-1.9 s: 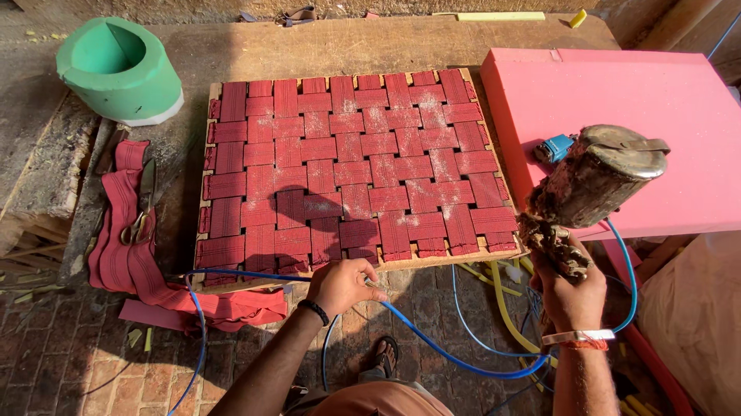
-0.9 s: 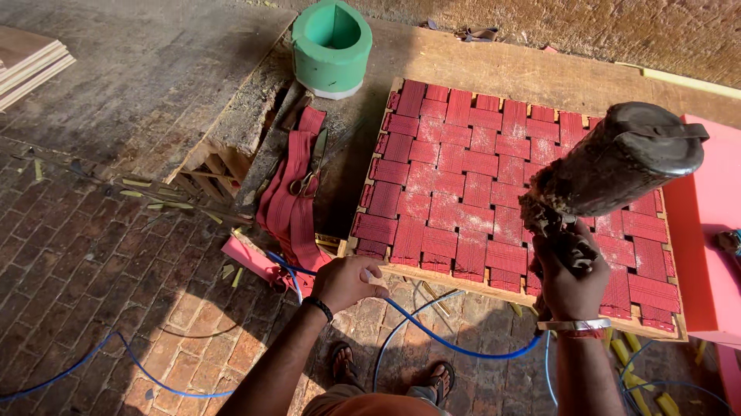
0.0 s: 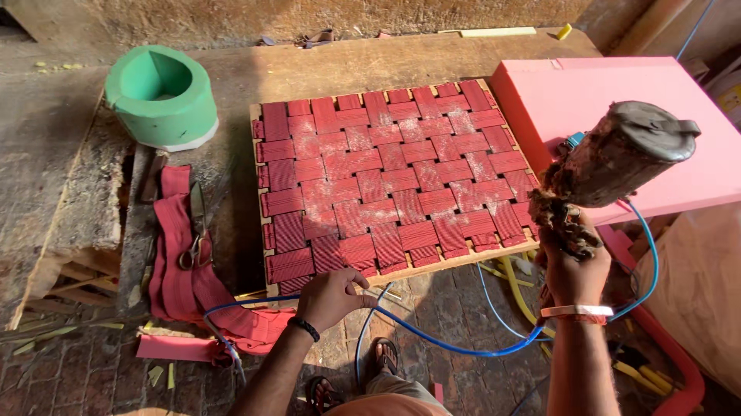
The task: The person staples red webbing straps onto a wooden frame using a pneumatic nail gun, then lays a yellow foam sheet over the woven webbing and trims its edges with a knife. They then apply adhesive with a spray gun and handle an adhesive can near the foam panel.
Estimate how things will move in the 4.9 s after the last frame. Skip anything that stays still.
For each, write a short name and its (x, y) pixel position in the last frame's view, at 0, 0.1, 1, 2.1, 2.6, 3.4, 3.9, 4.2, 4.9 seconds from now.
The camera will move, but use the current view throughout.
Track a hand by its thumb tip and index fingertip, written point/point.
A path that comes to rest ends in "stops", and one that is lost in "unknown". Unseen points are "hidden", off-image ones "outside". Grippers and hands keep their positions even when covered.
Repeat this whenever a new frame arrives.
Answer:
metal adhesive spray gun: (596, 173) (623, 189) (371, 123) (88, 171) (115, 166) stops
dark blue spray gun air hose: (434, 340) (450, 343) (309, 325) (92, 332) (186, 364) stops
left hand: (376, 305)/(361, 289) (395, 303)/(381, 288) (245, 282)/(240, 281) (91, 359)/(95, 357) (125, 304)/(129, 301) (431, 399)/(436, 397) outside outside outside
right hand: (541, 224)/(551, 207) (568, 237)/(584, 223) (374, 175)/(376, 175) (119, 217)/(148, 186) (141, 225)/(161, 197) outside outside outside outside

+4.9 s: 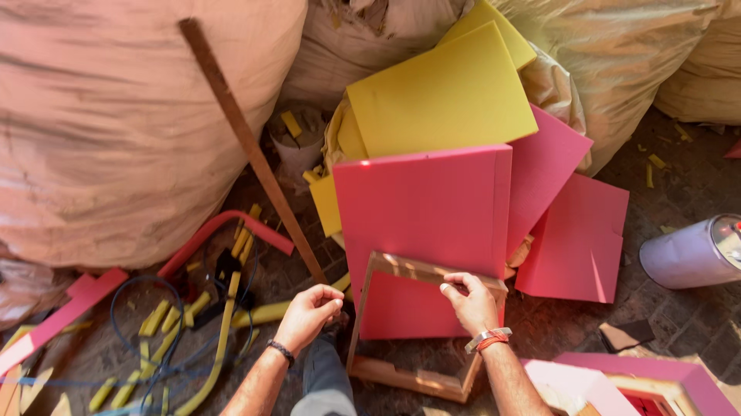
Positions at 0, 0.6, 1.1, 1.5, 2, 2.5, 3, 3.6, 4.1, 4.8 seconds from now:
yellow foam sheet: (440, 98) (440, 98) (439, 122) (436, 92) (393, 224) outside hidden hidden hidden hidden
thick pink foam slab: (426, 231) (429, 227) (448, 231) (453, 232) (523, 173) hidden hidden hidden hidden hidden
left hand: (340, 301)/(343, 300) (360, 197)/(358, 195) (385, 160)/(359, 163) (403, 116)/(403, 121) (284, 296)/(280, 286) outside outside outside outside outside
right hand: (445, 286)/(447, 279) (397, 192)/(409, 167) (420, 239)/(441, 211) (425, 231)/(448, 211) (553, 250)/(526, 236) (211, 366)/(185, 354) outside outside outside outside

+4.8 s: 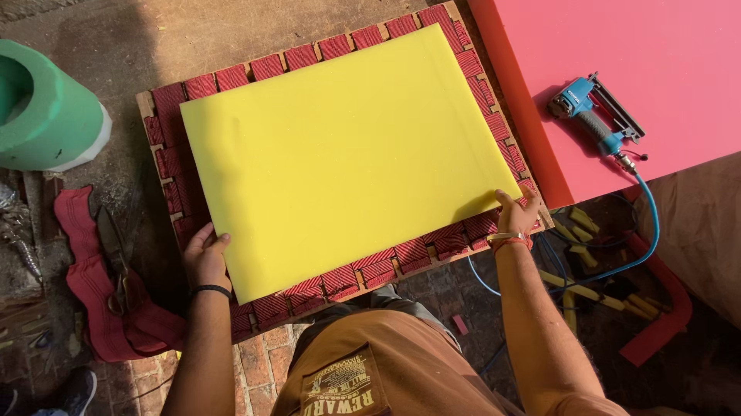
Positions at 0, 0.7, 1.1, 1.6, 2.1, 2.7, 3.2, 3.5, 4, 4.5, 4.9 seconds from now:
yellow foam sheet: (345, 159) (349, 144) (349, 146) (347, 103) (344, 120) (353, 127) (336, 146) (338, 143) (342, 139) (346, 126) (323, 127)
left hand: (225, 236)/(216, 223) (220, 216)/(213, 210) (234, 208)/(233, 211) (215, 200)/(210, 202) (230, 204)/(226, 205) (231, 223)/(227, 226) (226, 238)/(218, 241) (219, 239)/(212, 241) (279, 218)/(248, 199) (277, 219)/(246, 198) (271, 207)/(237, 182)
right hand: (500, 192)/(521, 188) (491, 183)/(506, 177) (483, 149)/(500, 153) (491, 111)/(501, 121) (473, 122)/(485, 135) (474, 120)/(483, 121) (470, 135)/(483, 137) (470, 140)/(481, 132) (464, 147)/(487, 142) (345, 177)/(351, 136) (283, 172)/(279, 134)

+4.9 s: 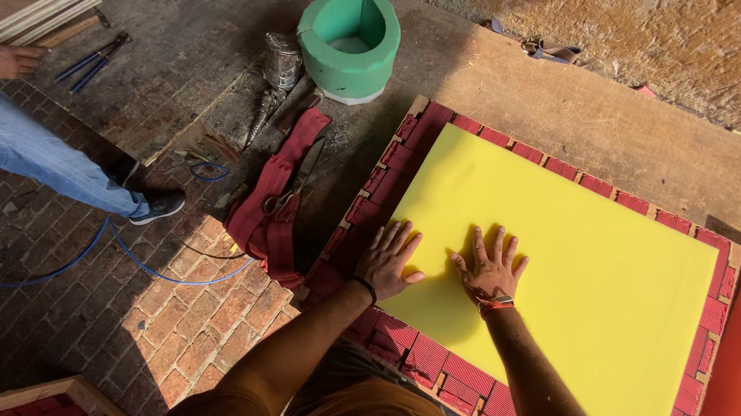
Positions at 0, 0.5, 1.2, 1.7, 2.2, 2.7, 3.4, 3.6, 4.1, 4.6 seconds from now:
long flat metal knife blade: (338, 150) (338, 150) (338, 150) (342, 133) (447, 141) (496, 141) (505, 160) (550, 185) (670, 256) (714, 218)
left hand: (422, 274)/(417, 232) (342, 189)/(341, 171) (351, 183)/(340, 168) (349, 162)/(340, 155) (457, 149)/(458, 152) (470, 189)/(454, 154) (457, 186)/(447, 155) (447, 186)/(442, 155) (539, 250)/(516, 210) (532, 239)/(511, 199)
right hand: (453, 256)/(478, 227) (426, 201)/(454, 176) (425, 206)/(456, 181) (425, 204)/(456, 178) (482, 219)/(475, 220) (531, 174)/(534, 172) (538, 194)/(532, 179) (581, 217)/(578, 208) (718, 303)/(710, 278) (710, 272)/(733, 252)

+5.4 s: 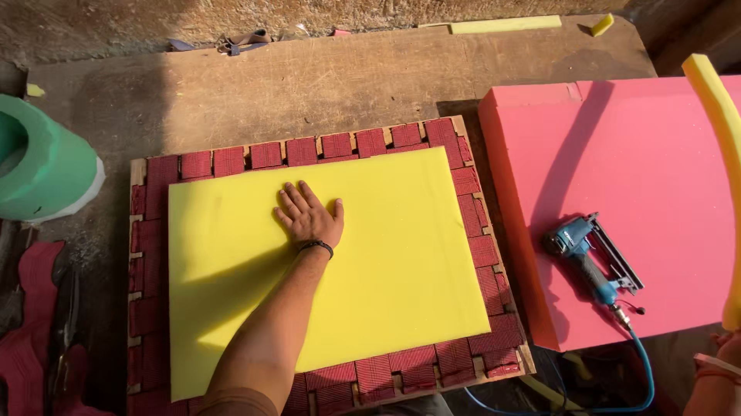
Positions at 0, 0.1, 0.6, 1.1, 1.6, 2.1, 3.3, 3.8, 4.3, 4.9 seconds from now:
long flat metal knife blade: outside outside outside outside (272, 282) (216, 195) (238, 353) (242, 379) (292, 397) (266, 326)
yellow foam strip: (725, 150) outside outside outside hidden hidden hidden hidden hidden hidden
yellow foam strip: hidden hidden hidden hidden hidden hidden (170, 294) (100, 338) outside outside
left hand: (336, 201)/(298, 180) (339, 204)/(302, 181) (423, 376)/(426, 326) (391, 377)/(387, 342) (202, 329)/(210, 323) (199, 230)/(206, 229) (192, 214)/(196, 219) (110, 221)/(121, 223) outside (191, 390)/(191, 380)
right hand: (722, 317)/(719, 328) outside outside outside (304, 344)/(306, 335) (230, 243)/(242, 239) (242, 412)/(252, 399) outside outside (319, 320)/(323, 314)

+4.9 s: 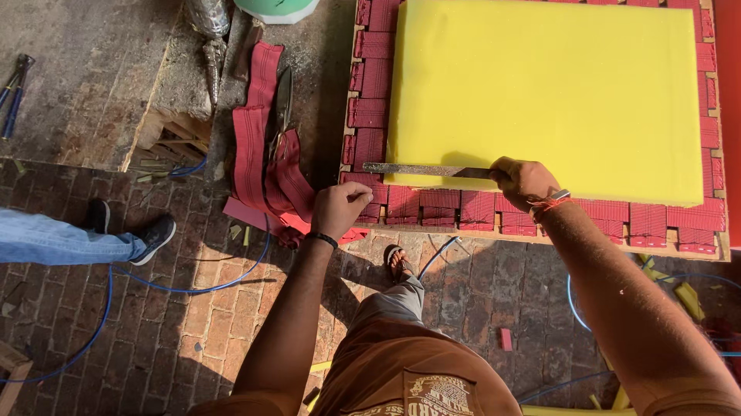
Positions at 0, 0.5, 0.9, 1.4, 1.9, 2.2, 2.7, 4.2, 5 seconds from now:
long flat metal knife blade: (431, 171) (430, 179) (447, 178) (510, 181) (617, 186) (628, 191) (673, 205) (701, 107) (670, 77)
yellow foam strip: hidden hidden (471, 186) (513, 190) (534, 193) (532, 194) (506, 202) (563, 196) (461, 292)
left hand: (371, 196)/(369, 190) (394, 191)/(386, 172) (400, 194)/(391, 171) (389, 192)/(381, 185) (446, 201)/(439, 181) (449, 199)/(442, 187) (446, 238)/(444, 233) (527, 196)/(528, 197) (456, 229)/(444, 214)
right hand: (489, 174)/(489, 173) (481, 176)/(482, 170) (497, 172)/(501, 170) (549, 180)/(548, 174) (658, 180)/(648, 170) (690, 190)/(687, 186) outside (699, 166)/(702, 175) (657, 151)/(673, 121)

